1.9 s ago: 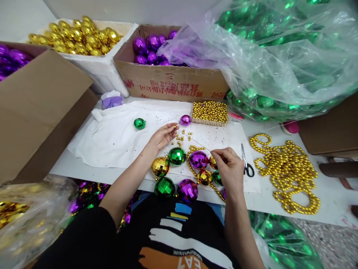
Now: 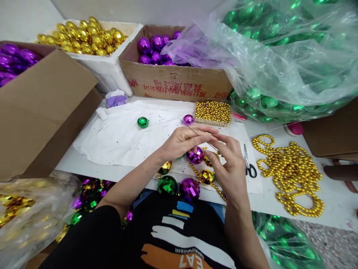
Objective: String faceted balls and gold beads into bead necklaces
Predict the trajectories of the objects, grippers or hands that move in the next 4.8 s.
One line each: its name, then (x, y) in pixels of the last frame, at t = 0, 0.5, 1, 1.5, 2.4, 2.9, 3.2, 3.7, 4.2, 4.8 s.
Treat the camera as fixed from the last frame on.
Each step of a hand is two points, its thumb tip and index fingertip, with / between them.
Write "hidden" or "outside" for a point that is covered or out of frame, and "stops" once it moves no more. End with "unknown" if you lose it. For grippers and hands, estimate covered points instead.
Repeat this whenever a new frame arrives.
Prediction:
small green faceted ball: (143, 122) (143, 122) (144, 121) (161, 125) (168, 131) (168, 132) (168, 131) (170, 134) stops
long thin needle: (201, 137) (189, 136) (191, 144) (182, 146) (183, 148) (184, 149) (185, 148) (185, 145) (181, 143) (178, 140)
left hand: (208, 137)/(215, 140) (188, 131)/(196, 136) (151, 125)/(147, 118) (156, 117)/(163, 119) (164, 128)/(172, 125) (163, 127)/(173, 128) (162, 125)/(172, 129) (164, 128)/(175, 130) (164, 129)/(174, 131) (164, 130)/(172, 131)
right hand: (207, 149)/(204, 142) (213, 144)/(212, 144) (207, 154)/(205, 155) (197, 159)/(193, 158) (193, 159)/(189, 158) (193, 158)/(188, 158) (194, 157)/(188, 156) (197, 155)/(192, 151) (188, 149)/(181, 146) (181, 143)/(176, 144)

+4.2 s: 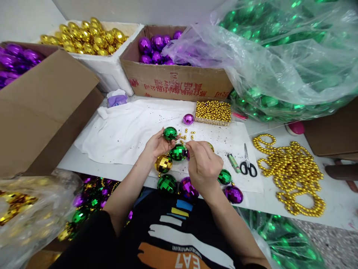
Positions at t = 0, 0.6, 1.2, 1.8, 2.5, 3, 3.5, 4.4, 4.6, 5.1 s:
small green faceted ball: (170, 134) (170, 135) (201, 133) (214, 146) (232, 143) (210, 154) (200, 161) stops
long thin needle: (181, 141) (178, 138) (193, 124) (219, 106) (337, 101) (273, 110) (213, 129) (192, 145) stops
left hand: (165, 128)/(175, 130) (165, 129)/(173, 130) (192, 114)/(196, 115) (226, 108)/(234, 110) (200, 168)/(202, 153) (174, 155)/(183, 148) (175, 140)/(178, 142) (177, 128)/(180, 125) (176, 127)/(178, 125) (181, 130)/(182, 129)
right hand: (188, 146)/(181, 144) (182, 141)/(176, 142) (214, 144)/(209, 139) (216, 138)/(215, 140) (270, 126)/(267, 133) (242, 141)/(244, 145) (213, 152)/(214, 154) (203, 161)/(203, 164) stops

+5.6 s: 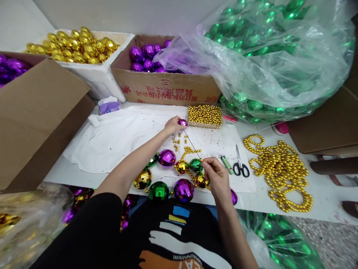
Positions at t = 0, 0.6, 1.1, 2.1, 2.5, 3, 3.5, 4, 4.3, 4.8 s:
small green faceted ball: (195, 165) (195, 165) (195, 165) (195, 165) hidden hidden hidden (187, 160) (183, 163) hidden
small purple faceted ball: (182, 123) (159, 128) (161, 132) (164, 135) (167, 137) (166, 136) (164, 133) (168, 136) (165, 137) (165, 139)
long thin needle: (191, 143) (179, 151) (178, 152) (179, 156) (178, 155) (178, 154) (174, 154) (180, 147) (176, 149) (171, 145)
left hand: (187, 127)/(181, 120) (154, 124)/(163, 125) (156, 128)/(164, 127) (160, 134)/(162, 130) (163, 138)/(166, 131) (164, 136)/(165, 134) (162, 131)/(163, 129) (162, 132)/(169, 132) (160, 132)/(168, 134) (159, 133)/(168, 135)
right hand: (202, 161)/(202, 165) (193, 166)/(192, 170) (191, 168)/(189, 171) (189, 168)/(187, 171) (186, 167)/(185, 171) (185, 165)/(183, 168) (179, 165)/(181, 168) (194, 156)/(189, 152) (187, 161)/(180, 154) (177, 152)/(171, 147)

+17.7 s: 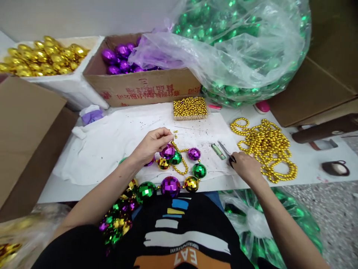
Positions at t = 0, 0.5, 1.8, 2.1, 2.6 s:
necklace of faceted balls and gold beads: (167, 172) (161, 177) (159, 174) stops
left hand: (176, 138)/(169, 140) (175, 140)/(170, 143) (168, 150)/(169, 147) (174, 153)/(177, 152) (172, 143)/(171, 143)
right hand: (233, 160)/(233, 158) (169, 145)/(173, 146) (173, 152)/(175, 155) (175, 149)/(179, 151) (176, 153)/(174, 158)

